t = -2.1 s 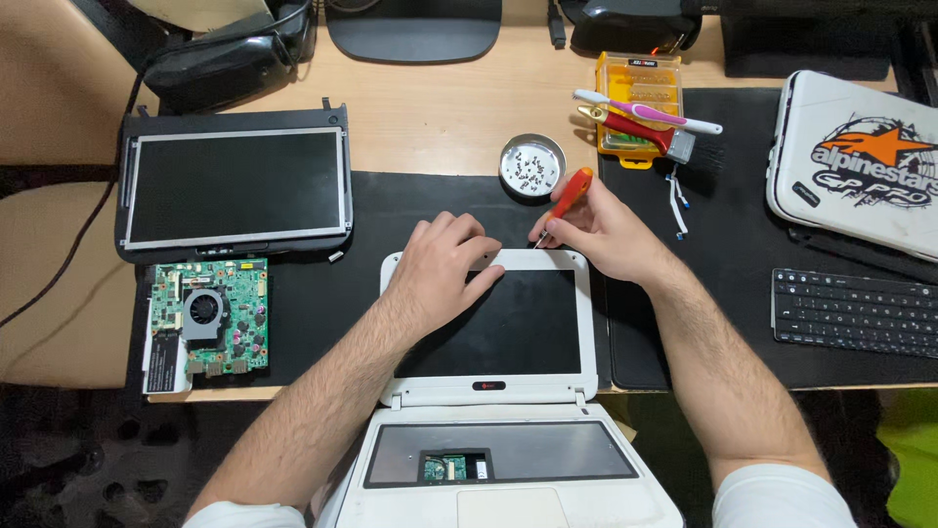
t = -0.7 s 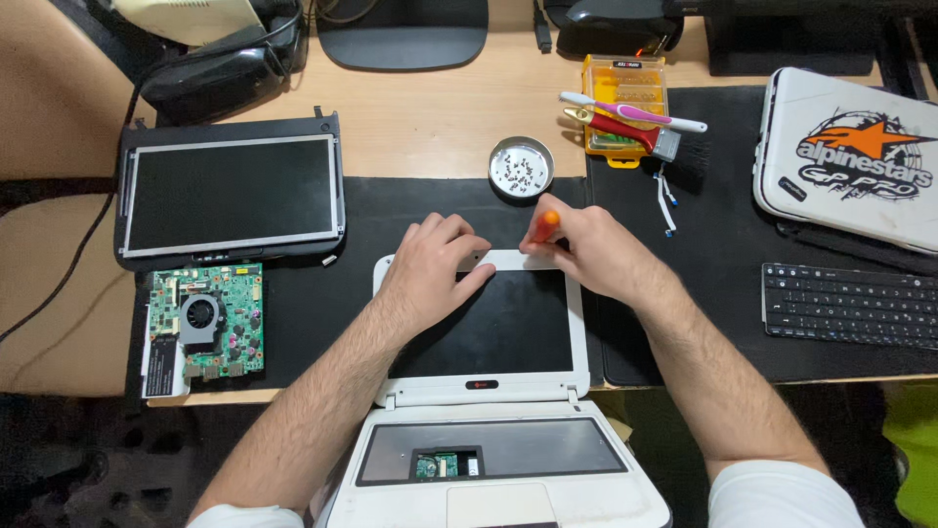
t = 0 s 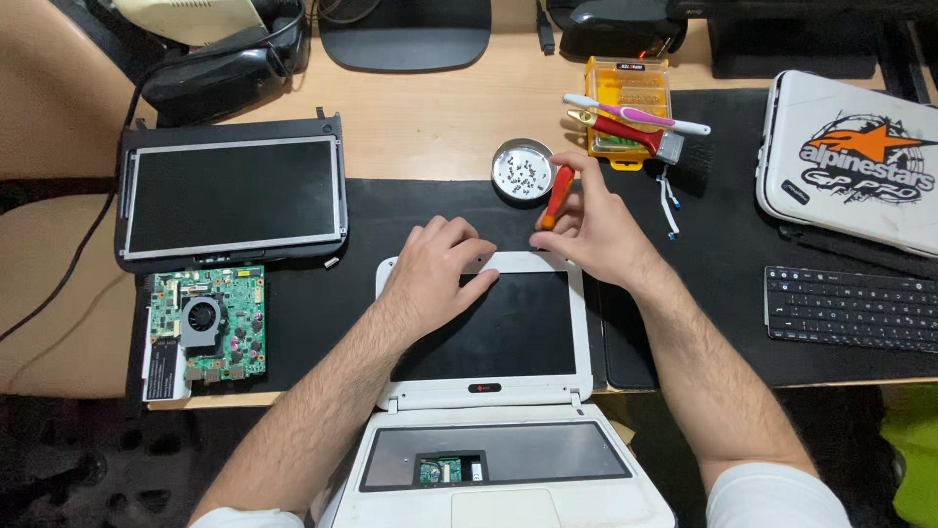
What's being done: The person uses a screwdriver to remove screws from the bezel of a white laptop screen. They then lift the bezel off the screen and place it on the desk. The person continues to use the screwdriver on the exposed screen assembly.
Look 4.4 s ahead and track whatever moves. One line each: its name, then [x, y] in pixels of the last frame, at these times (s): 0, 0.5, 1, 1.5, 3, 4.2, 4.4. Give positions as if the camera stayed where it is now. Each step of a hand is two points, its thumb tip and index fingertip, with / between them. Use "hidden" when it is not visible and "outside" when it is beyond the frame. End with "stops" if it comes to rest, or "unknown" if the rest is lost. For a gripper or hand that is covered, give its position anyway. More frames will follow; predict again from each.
red and orange screwdriver: [555, 199] [532, 200] [473, 202] [473, 215] [480, 207] [463, 215] [464, 215]
left hand: [492, 273]/[488, 253] [437, 285]/[434, 251] [418, 285]/[398, 260] stops
right hand: [538, 243]/[553, 161] [512, 239]/[532, 160] [461, 234]/[466, 169] [458, 239]/[465, 197] [465, 236]/[476, 183] [447, 239]/[459, 196] [449, 240]/[458, 197]

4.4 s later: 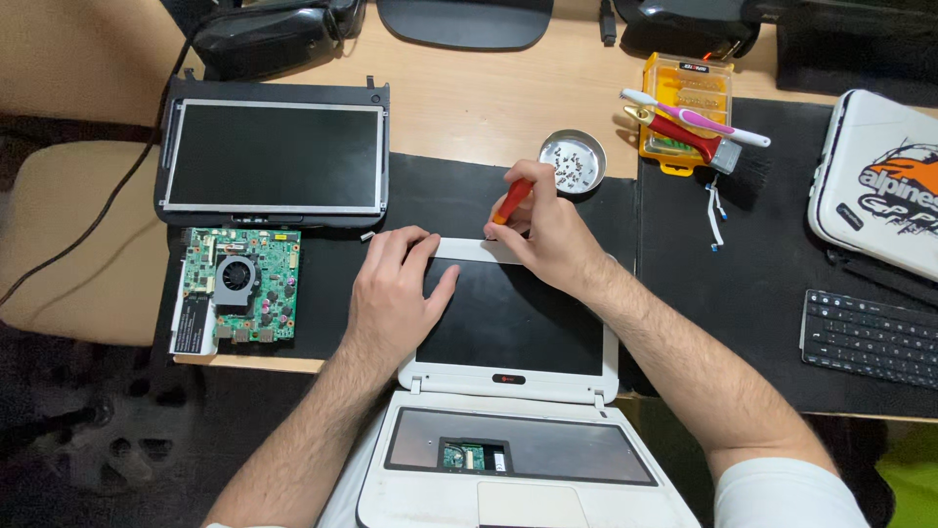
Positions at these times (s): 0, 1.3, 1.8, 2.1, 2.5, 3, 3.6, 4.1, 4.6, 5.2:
red and orange screwdriver: [510, 202] [516, 193] [495, 221] [515, 192] [658, 194] [691, 292] [685, 294] [648, 294] [673, 294] [643, 305]
left hand: [453, 266]/[435, 241] [453, 267]/[435, 242] [454, 266]/[436, 242] [454, 267]/[436, 241] [457, 269]/[443, 242] [566, 277]/[576, 250] [578, 270]/[582, 249] stops
right hand: [490, 226]/[507, 183] [499, 223]/[514, 169] [492, 238]/[495, 203] [493, 223]/[511, 169] [613, 216]/[671, 154] [644, 301]/[721, 264] [641, 299]/[710, 273] [640, 303]/[659, 282] [644, 303]/[690, 277] [635, 308]/[655, 293]

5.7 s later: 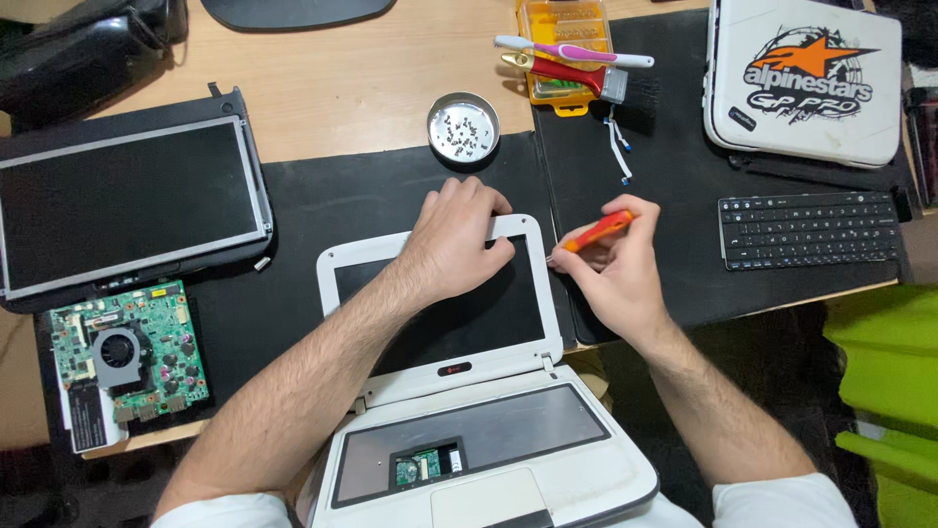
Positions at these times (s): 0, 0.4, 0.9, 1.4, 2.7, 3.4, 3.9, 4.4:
red and orange screwdriver: [594, 233] [615, 263] [613, 275] [586, 290] [616, 266] stops
left hand: [503, 242]/[502, 218] [514, 252]/[499, 217] [520, 241]/[499, 217] [521, 239]/[499, 217] [521, 237]/[499, 217] [520, 236]/[499, 217] [520, 245]/[522, 211] [546, 253]/[543, 230]
right hand: [561, 253]/[603, 211] [574, 279]/[627, 235] [574, 287]/[627, 254] [567, 294]/[599, 276] [574, 281]/[623, 249] [571, 280]/[619, 247] stops

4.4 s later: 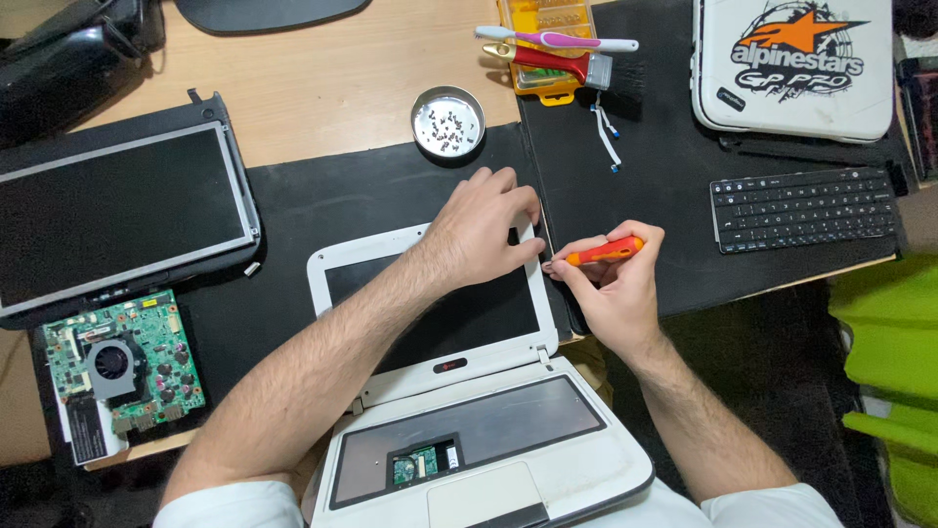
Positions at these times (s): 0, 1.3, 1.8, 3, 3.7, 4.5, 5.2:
red and orange screwdriver: [601, 252] [605, 285] [609, 288] [613, 291] [580, 308] [628, 181] [405, 157]
left hand: [535, 244]/[531, 222] [543, 236]/[530, 220] [543, 236]/[530, 220] [543, 236]/[529, 223] [542, 236]/[528, 222] [560, 276]/[516, 213] [560, 277]/[529, 219]
right hand: [559, 263]/[609, 236] [570, 303]/[608, 271] [571, 306]/[613, 272] [572, 306]/[617, 274] [562, 312]/[586, 292] [568, 191]/[640, 147] [391, 197]/[390, 158]

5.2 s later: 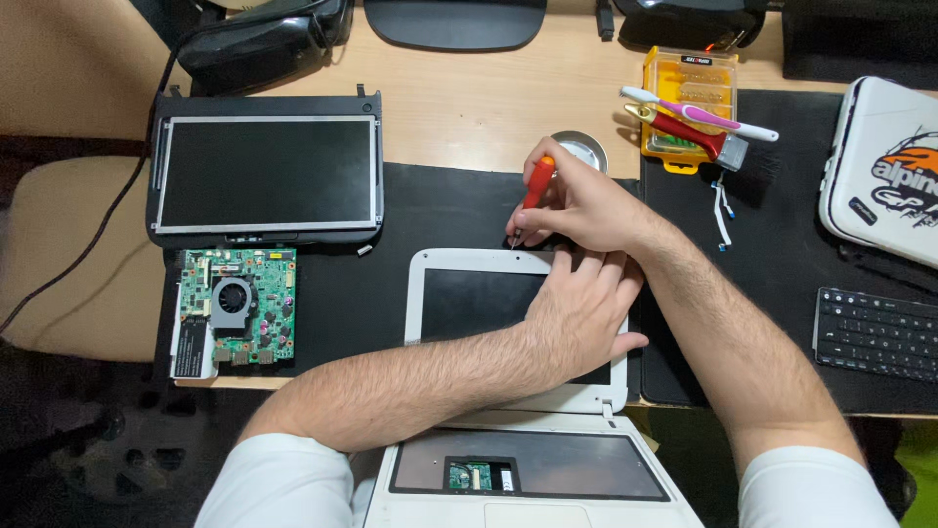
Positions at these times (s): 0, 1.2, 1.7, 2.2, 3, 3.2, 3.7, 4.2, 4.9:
red and orange screwdriver: [535, 189] [532, 199] [532, 198] [464, 184] [464, 207] [469, 178] [492, 159] [485, 172] [485, 170]
left hand: [646, 340]/[628, 276] [645, 336]/[626, 265] [641, 330]/[625, 265] [620, 318]/[564, 287] [603, 320]/[577, 259] [595, 319]/[573, 262] [528, 289]/[478, 247] [516, 275]/[468, 253] [519, 274]/[460, 241]
right hand: [511, 222]/[520, 187] [510, 235]/[523, 197] [503, 233]/[520, 213] [453, 219]/[455, 200] [453, 242]/[454, 219] [449, 217]/[453, 194] [473, 194]/[477, 170] [467, 202]/[471, 183] [468, 204]/[473, 182]

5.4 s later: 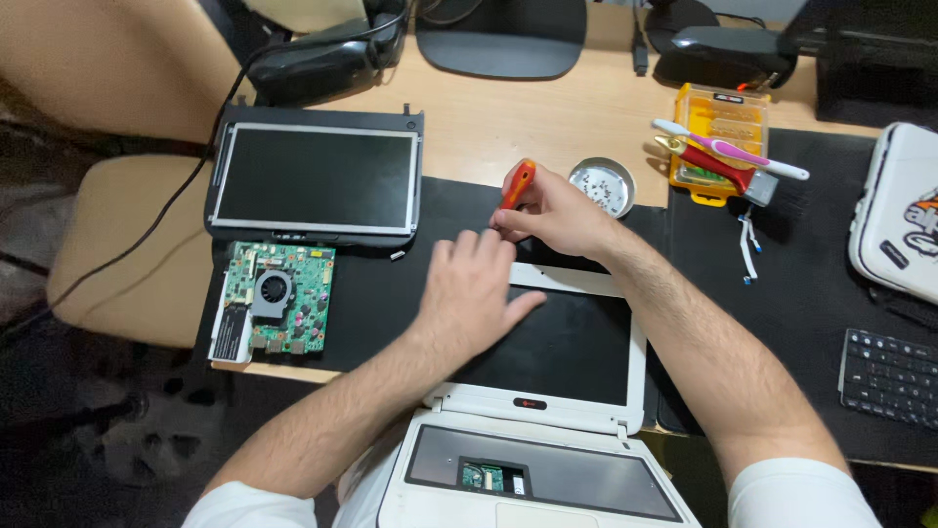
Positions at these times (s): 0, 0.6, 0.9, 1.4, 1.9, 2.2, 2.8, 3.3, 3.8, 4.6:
red and orange screwdriver: [514, 188] [468, 197] [458, 200] [456, 200] [442, 224] [474, 175] [538, 191] [464, 246] [426, 253] [417, 256]
left hand: [543, 306]/[504, 265] [583, 320]/[546, 259] [583, 325]/[546, 267] [585, 326]/[549, 267] [585, 322]/[555, 261] [578, 316]/[549, 259] [464, 255]/[457, 257] [420, 248]/[450, 259] [411, 247]/[438, 237] [408, 263]/[428, 225]
right hand: [495, 218]/[500, 196] [465, 230]/[455, 200] [451, 232]/[446, 205] [447, 232]/[441, 206] [443, 251]/[431, 223] [455, 206]/[460, 179] [508, 227]/[522, 193] [450, 267]/[456, 242] [433, 278]/[420, 246] [426, 277]/[416, 254]

